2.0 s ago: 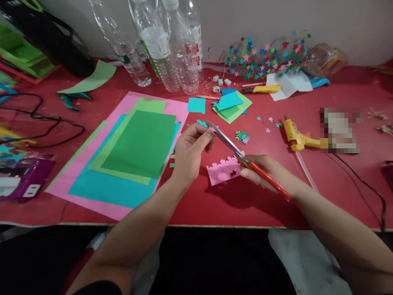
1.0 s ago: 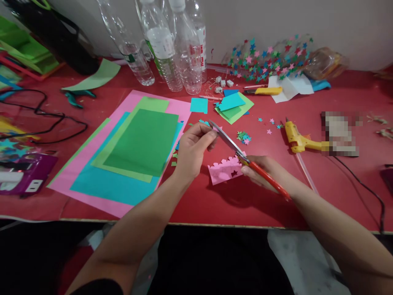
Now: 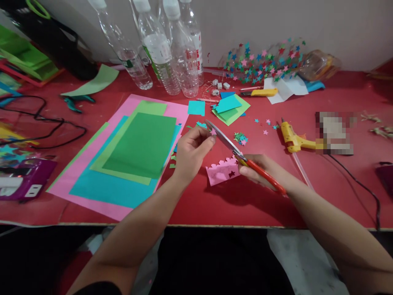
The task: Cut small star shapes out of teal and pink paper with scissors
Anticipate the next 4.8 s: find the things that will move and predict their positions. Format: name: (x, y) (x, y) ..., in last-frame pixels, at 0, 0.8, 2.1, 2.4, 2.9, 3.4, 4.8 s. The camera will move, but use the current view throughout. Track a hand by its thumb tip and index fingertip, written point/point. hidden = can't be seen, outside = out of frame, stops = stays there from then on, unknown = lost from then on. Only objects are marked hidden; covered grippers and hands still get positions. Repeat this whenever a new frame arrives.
scissors with red and yellow handles: (241, 157) (239, 158) (271, 127) (269, 127) (256, 136) (246, 139) (241, 155)
pink paper with star cutouts: (223, 170) (223, 170) (223, 170) (223, 170) (229, 165) (226, 159) (195, 112)
left hand: (213, 137)/(212, 140) (213, 135)/(210, 140) (239, 141)/(236, 145) (238, 138)/(228, 142) (233, 169)/(232, 159) (235, 163)/(231, 144) (198, 118)/(199, 129)
right hand: (235, 172)/(250, 174) (233, 171)/(246, 176) (260, 128)/(264, 142) (258, 129)/(265, 144) (245, 142)/(257, 149) (242, 156)/(250, 151) (235, 169)/(251, 172)

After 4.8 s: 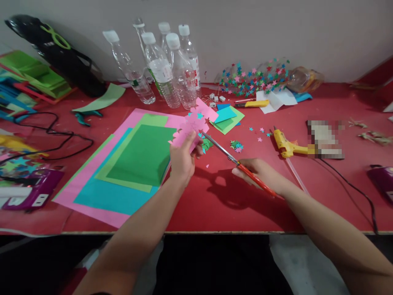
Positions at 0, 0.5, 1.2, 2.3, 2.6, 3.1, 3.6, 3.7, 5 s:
pink paper with star cutouts: (193, 125) (205, 132) (206, 130) (204, 131) (203, 132) (203, 132) (204, 131) (205, 131) (208, 132)
left hand: (196, 130)/(196, 139) (207, 136)/(210, 145) (206, 133)/(210, 148) (203, 137)/(202, 151) (202, 137)/(202, 152) (202, 137)/(203, 151) (198, 132)/(203, 142) (197, 131)/(198, 135) (206, 137)/(204, 145)
right hand: (230, 175)/(246, 178) (230, 168)/(238, 179) (229, 171)/(241, 179) (232, 172)/(247, 178) (231, 171)/(245, 178) (231, 172)/(244, 178) (231, 170)/(244, 175) (232, 169)/(244, 176) (226, 171)/(236, 183)

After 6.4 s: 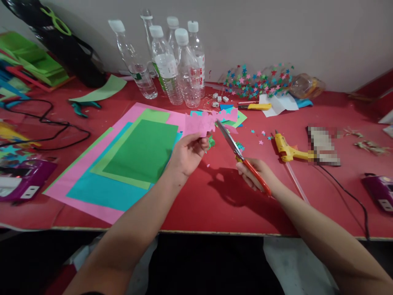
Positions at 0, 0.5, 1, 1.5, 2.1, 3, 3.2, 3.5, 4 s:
scissors with red and yellow handles: (239, 156) (235, 164) stops
pink paper with star cutouts: (207, 122) (193, 129) (194, 125) stops
left hand: (203, 134)/(201, 134) (203, 131)/(205, 140) (203, 130)/(204, 143) (204, 132)/(203, 147) (205, 132)/(205, 147) (204, 133)/(198, 144) (204, 133)/(198, 144) (204, 133)/(198, 145) (203, 133)/(201, 144)
right hand: (233, 165)/(243, 175) (228, 173)/(239, 181) (229, 175)/(239, 182) stops

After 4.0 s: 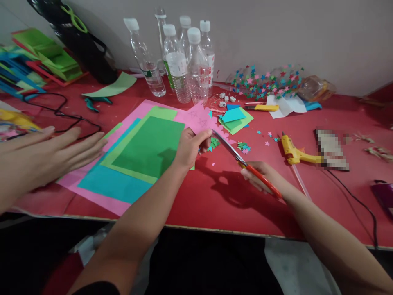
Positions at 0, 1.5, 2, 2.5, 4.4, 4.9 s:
scissors with red and yellow handles: (243, 162) (243, 163) (243, 164) (240, 160) (255, 146) (275, 137)
pink paper with star cutouts: (203, 121) (200, 124) (199, 123) (207, 125) (206, 124) (224, 167)
left hand: (211, 130)/(208, 142) (210, 133)/(204, 143) (209, 133)/(204, 143) (214, 130)/(212, 141) (203, 125)/(197, 121) (203, 150)/(200, 147)
right hand: (237, 173)/(249, 180) (240, 174)/(248, 180) (238, 174)/(248, 182) (239, 169)/(242, 182) (256, 153)/(253, 165) (270, 138)/(264, 150)

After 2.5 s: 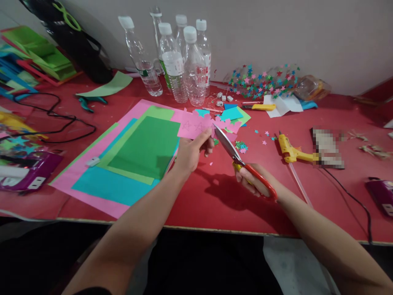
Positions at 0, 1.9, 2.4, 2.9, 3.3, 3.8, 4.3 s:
scissors with red and yellow handles: (238, 160) (252, 145) (272, 136) (269, 136) (270, 134) (275, 134) (274, 132)
pink paper with star cutouts: (204, 125) (203, 124) (222, 167) stops
small white plastic part: (93, 161) (93, 161) (93, 161) (85, 153) (179, 129) (233, 109) (227, 98)
left hand: (211, 130)/(210, 141) (201, 125)/(194, 121) (201, 151)/(198, 148) (96, 145)/(77, 158) (172, 134)/(178, 127) (226, 110)/(233, 107) (225, 102)/(225, 94)
right hand: (237, 169)/(240, 181) (253, 152)/(250, 165) (267, 137)/(261, 150) (264, 139)/(259, 150) (264, 140)/(258, 150) (268, 137)/(260, 148) (267, 137)/(260, 149)

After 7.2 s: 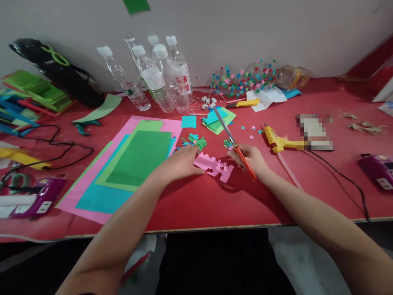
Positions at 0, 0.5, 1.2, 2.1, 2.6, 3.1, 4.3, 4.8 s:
scissors with red and yellow handles: (235, 145) (227, 152) (239, 140) (235, 154) (225, 158) (223, 157) (223, 156) (221, 161)
pink paper with star cutouts: (212, 166) (219, 168) (222, 152) (216, 155) (177, 128) (177, 126) (191, 120) (192, 120)
left hand: (202, 169)/(199, 158) (202, 160)/(211, 157) (221, 156)/(222, 147) (219, 158)/(218, 153) (187, 134)/(181, 139) (189, 134)/(186, 138) (194, 138)/(191, 140) (192, 138)/(191, 141)
right hand: (227, 152)/(238, 159) (223, 159)/(235, 162) (231, 156)/(235, 157) (226, 160)/(237, 162) (221, 167)/(231, 179) (221, 164)/(230, 179) (221, 165)/(230, 178) (217, 171)/(229, 179)

